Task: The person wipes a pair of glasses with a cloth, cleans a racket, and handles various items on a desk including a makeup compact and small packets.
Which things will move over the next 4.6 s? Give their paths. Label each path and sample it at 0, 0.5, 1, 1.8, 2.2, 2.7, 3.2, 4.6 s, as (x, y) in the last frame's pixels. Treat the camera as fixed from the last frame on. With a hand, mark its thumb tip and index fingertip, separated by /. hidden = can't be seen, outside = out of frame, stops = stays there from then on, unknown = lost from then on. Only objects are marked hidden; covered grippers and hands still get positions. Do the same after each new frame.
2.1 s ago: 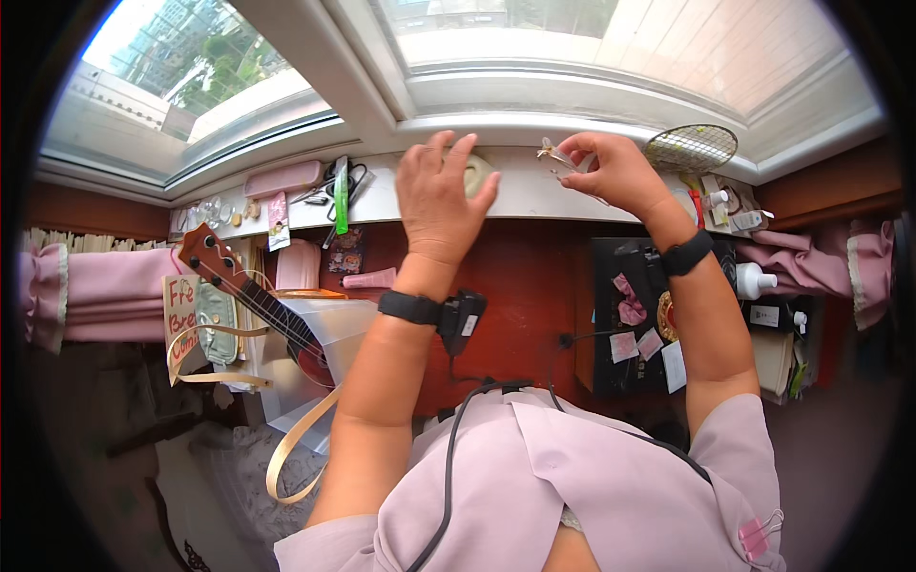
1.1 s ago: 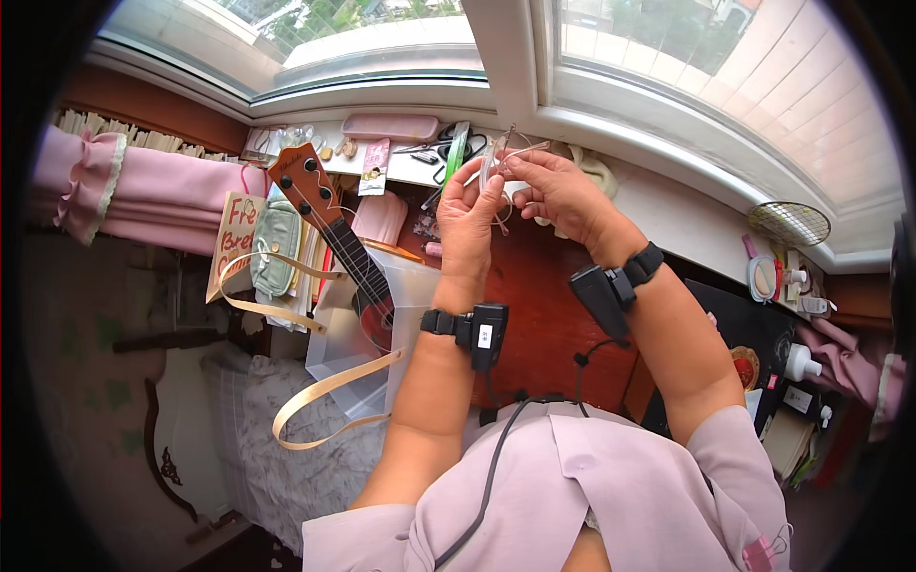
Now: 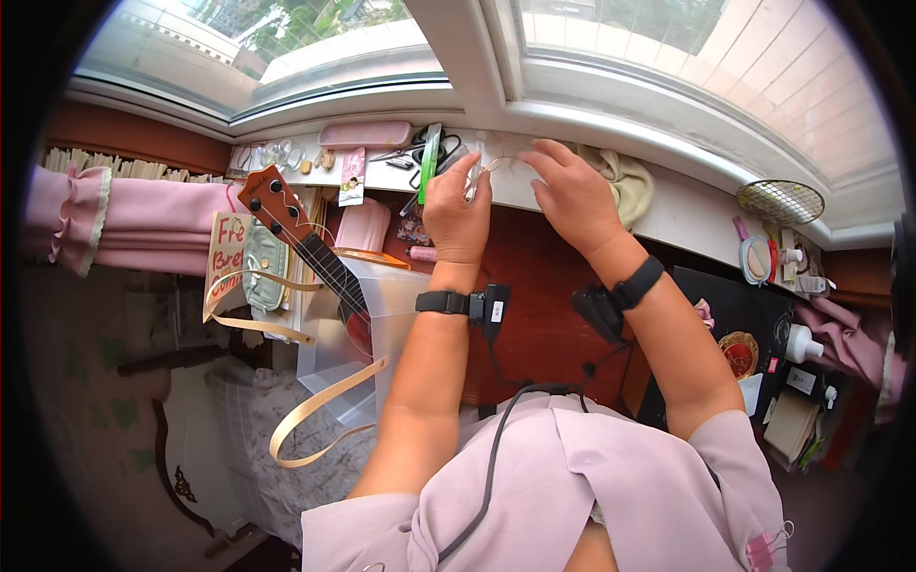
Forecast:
thin-framed eyeglasses: (504, 162) (500, 165) (503, 172) (488, 147) (499, 149) stops
pale yellow cloth: (623, 183) (623, 183) (623, 183) (623, 183) (578, 186) (637, 202) (658, 201) (610, 194)
small white tube: (475, 169) (482, 163) (425, 152) (467, 174) stops
badminton racket head: (780, 202) (780, 202) (780, 202) (780, 202) (780, 202) (780, 202) (780, 202) (658, 342)
left hand: (483, 175)/(475, 156) (480, 177)/(475, 158) (427, 158)/(422, 146) (465, 181)/(459, 168) (471, 186)/(465, 170) (545, 187)/(552, 169) (662, 232)/(659, 182) (602, 189)/(609, 167)
right hand: (541, 182)/(529, 158) (514, 172)/(507, 144) (534, 177)/(539, 166) (527, 163)/(525, 134) (580, 173)/(585, 153) (630, 202)/(633, 180) (758, 257)/(770, 237) (697, 357)/(698, 360)

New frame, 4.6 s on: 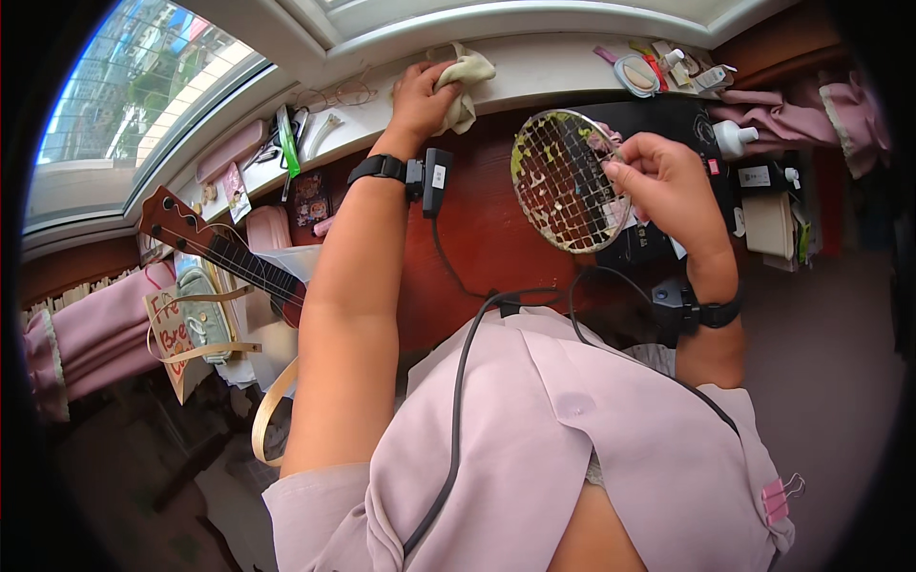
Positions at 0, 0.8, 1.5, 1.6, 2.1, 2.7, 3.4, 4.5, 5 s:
pale yellow cloth: (462, 83) (338, 29) (376, 34) (417, 36) (500, 69) (499, 71) (484, 70) stops
badminton racket head: (571, 180) (402, 168) (386, 158) (409, 156) (379, 152) stops
makeup compact with puff: (637, 76) (637, 76) (637, 76) (637, 76) (637, 76) (630, 72) (635, 103) (661, 130) (664, 127)
left hand: (457, 85)/(454, 64) (303, 14)/outside (348, 37)/(366, 21) (392, 29)/(413, 20) (515, 81)/(507, 53) (510, 85)/(500, 57) (598, 60)/(612, 53) (624, 63)/(626, 58) (627, 75)/(623, 69)
right hand: (614, 170)/(619, 174) (401, 154)/(401, 147) (413, 157)/(401, 120) (456, 168)/(444, 128) (686, 113)/(679, 110) (637, 86)/(646, 92) (649, 121)/(646, 114) (678, 147)/(678, 141) (703, 158)/(699, 152)

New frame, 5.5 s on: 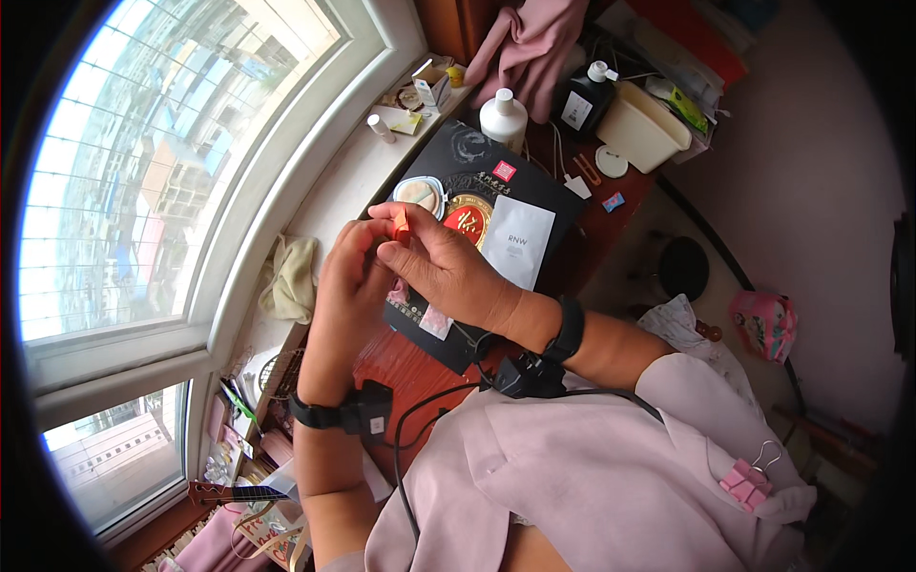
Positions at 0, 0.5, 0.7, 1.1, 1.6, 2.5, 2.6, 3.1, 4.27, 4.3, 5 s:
pale yellow cloth: (289, 277) (289, 277) (289, 277) (289, 277) (289, 277) (289, 277) (289, 277) (289, 277) (292, 269) (291, 266) (340, 202)
long red-orange wrapper: (402, 229) (538, 231) (591, 238) (632, 215) (630, 196) (509, 167) (500, 170) (473, 178) (479, 176) (478, 175) (507, 179)
small purple packet: hidden hidden hidden hidden hidden hidden hidden hidden (490, 214) (491, 214) (521, 216)
small blue and red packet: (613, 202) (613, 202) (613, 202) (612, 200) (612, 187) (454, 211) (445, 211) (438, 219) (464, 212) (463, 212) (499, 222)
left hand: (396, 247)/(394, 234) (514, 233)/(510, 227) (577, 249)/(577, 243) (589, 238)/(587, 220) (552, 219)/(553, 205) (436, 216)/(435, 216) (428, 219)/(427, 221) (424, 226)/(427, 224) (311, 269)/(284, 255) (311, 269)/(285, 253) (326, 208)/(320, 184)
right hand: (388, 247)/(380, 214) (518, 249)/(500, 240) (567, 261)/(557, 249) (621, 219)/(616, 205) (619, 194)/(620, 191) (479, 189)/(474, 202) (471, 190)/(467, 203) (452, 204)/(452, 215) (466, 201)/(462, 205) (467, 201)/(461, 206) (502, 194)/(491, 205)

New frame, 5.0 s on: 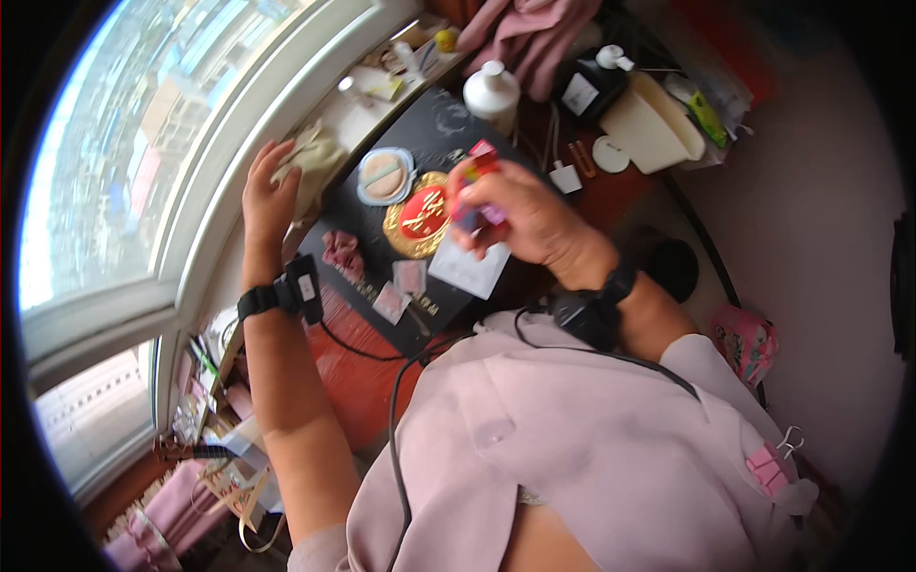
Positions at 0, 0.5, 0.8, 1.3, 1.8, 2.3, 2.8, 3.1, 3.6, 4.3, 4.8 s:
pale yellow cloth: (312, 160) (292, 183) (292, 183) (292, 183) (292, 183) (292, 183) hidden hidden hidden hidden hidden
long red-orange wrapper: (482, 169) (495, 233) (373, 368) (375, 440) (373, 492) (373, 523) (355, 555) (323, 544) (287, 524) (290, 514) (295, 507)
small purple packet: (492, 214) (514, 278) hidden hidden hidden hidden hidden hidden hidden hidden hidden
translucent plastic bag: hidden hidden hidden hidden hidden hidden hidden hidden (276, 534) (275, 522) (274, 514)
left hand: (296, 166)/(292, 140) (304, 311)/(302, 294) (350, 412)/(345, 397) (410, 458)/(359, 432) (412, 472)/(384, 464) (389, 529)/(359, 522) (368, 554)/(353, 547) (337, 550)/(330, 545) (305, 528)/(303, 525) (295, 508)/(292, 506) (288, 490)/(281, 500)
right hand: (477, 183)/(462, 193) (480, 255)/(472, 242) (359, 370)/(366, 374) (373, 456)/(395, 445) (379, 457)/(393, 455) (379, 527)/(384, 527) (361, 560)/(370, 558) (331, 550)/(336, 549) (292, 530)/(299, 528) (293, 517)/(295, 516) (291, 506)/(295, 504)

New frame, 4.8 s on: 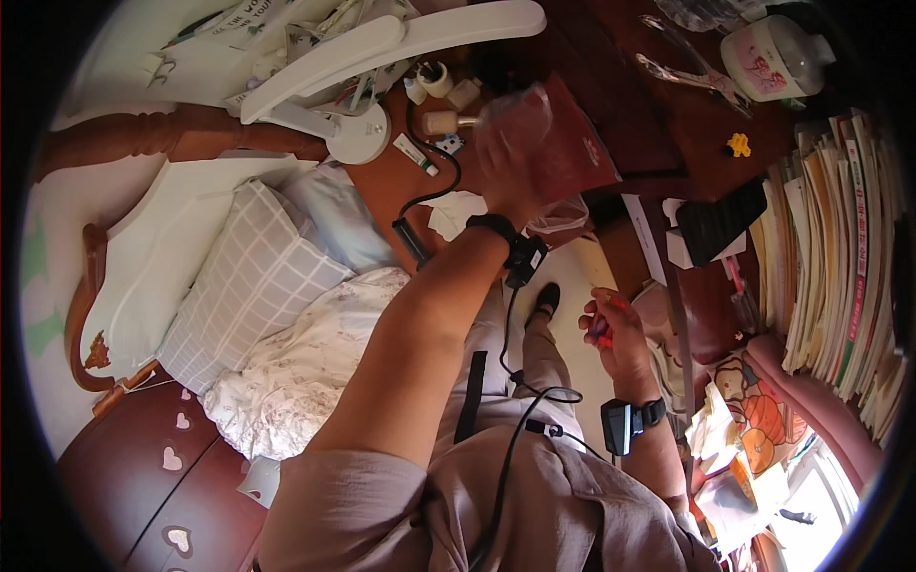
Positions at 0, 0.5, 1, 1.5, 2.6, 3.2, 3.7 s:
long red-orange wrapper: (601, 316) (623, 267) hidden hidden hidden (455, 238) (526, 229)
dark red flat package: (561, 143) (557, 148) (555, 142) (527, 151) (463, 163) (433, 148) (459, 149)
translucent plastic bag: (518, 129) (516, 126) (511, 113) (528, 122) (524, 150) (495, 165) (502, 147)
left hand: (543, 176)/(511, 129) (486, 143)/(484, 134) (482, 137)/(477, 120) (485, 144)/(492, 137) (451, 165)/(456, 149) (425, 172)/(428, 147) (447, 165)/(448, 139)
right hand: (602, 298)/(593, 294) (596, 252)/(592, 258) (572, 185)/(571, 188) (551, 190)/(555, 189) (553, 207)/(565, 209) (456, 230)/(459, 227) (508, 213)/(507, 204)

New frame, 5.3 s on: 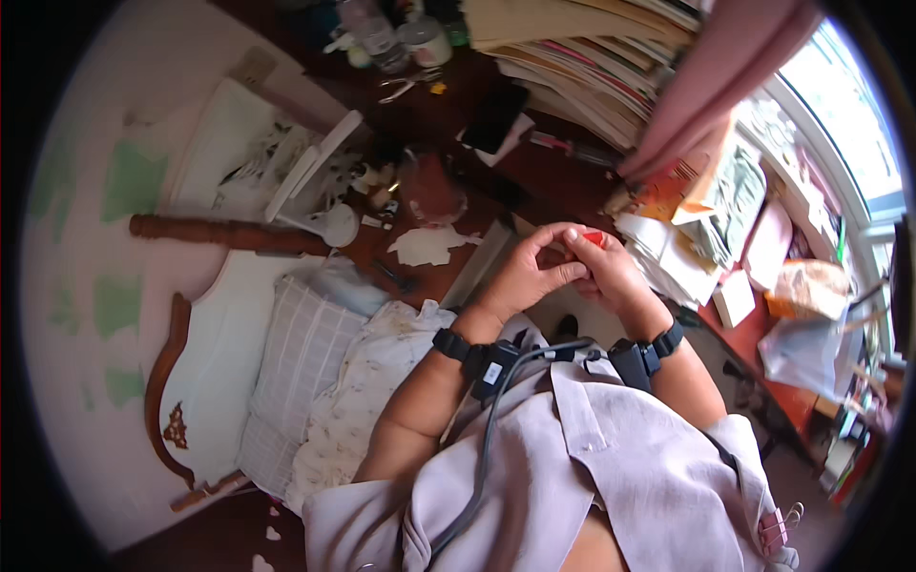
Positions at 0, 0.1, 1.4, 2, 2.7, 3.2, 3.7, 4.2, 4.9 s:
long red-orange wrapper: (593, 237) (616, 241) hidden (707, 548) (712, 569) (728, 571) outside outside outside
left hand: (582, 269)/(581, 231) (599, 270)/(602, 234) (702, 530)/(703, 532) (709, 536)/(707, 546) (724, 558)/(723, 566) outside outside outside outside
right hand: (572, 229)/(566, 248) (594, 231)/(585, 249) (719, 533)/(714, 525) (723, 545)/(725, 531) (721, 568)/(726, 561) outside outside outside outside

